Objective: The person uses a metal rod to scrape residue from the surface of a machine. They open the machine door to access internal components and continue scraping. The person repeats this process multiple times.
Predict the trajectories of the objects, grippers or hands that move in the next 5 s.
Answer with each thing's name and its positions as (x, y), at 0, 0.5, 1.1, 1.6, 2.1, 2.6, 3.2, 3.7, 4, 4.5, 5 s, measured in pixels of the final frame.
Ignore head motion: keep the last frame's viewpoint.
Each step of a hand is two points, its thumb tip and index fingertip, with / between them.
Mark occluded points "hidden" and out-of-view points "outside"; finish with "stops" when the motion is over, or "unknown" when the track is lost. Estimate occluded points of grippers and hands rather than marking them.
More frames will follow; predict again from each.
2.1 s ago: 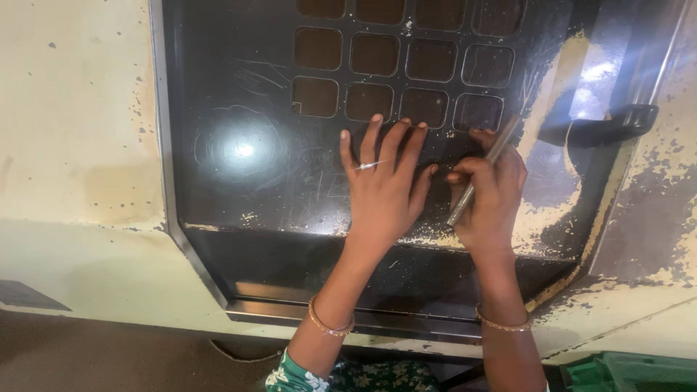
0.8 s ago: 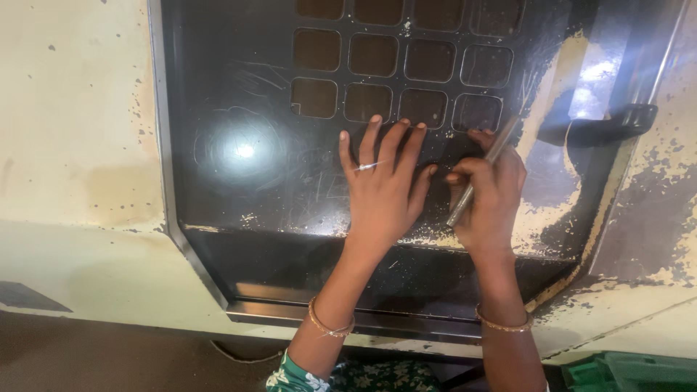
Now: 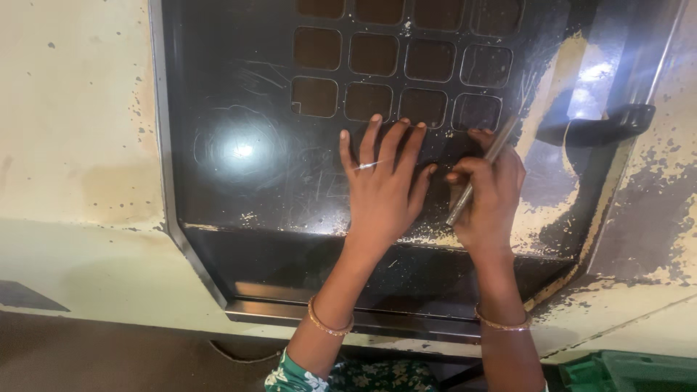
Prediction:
right hand: (455, 173)/(462, 165) (452, 172)/(460, 165) (445, 170)/(450, 163) stops

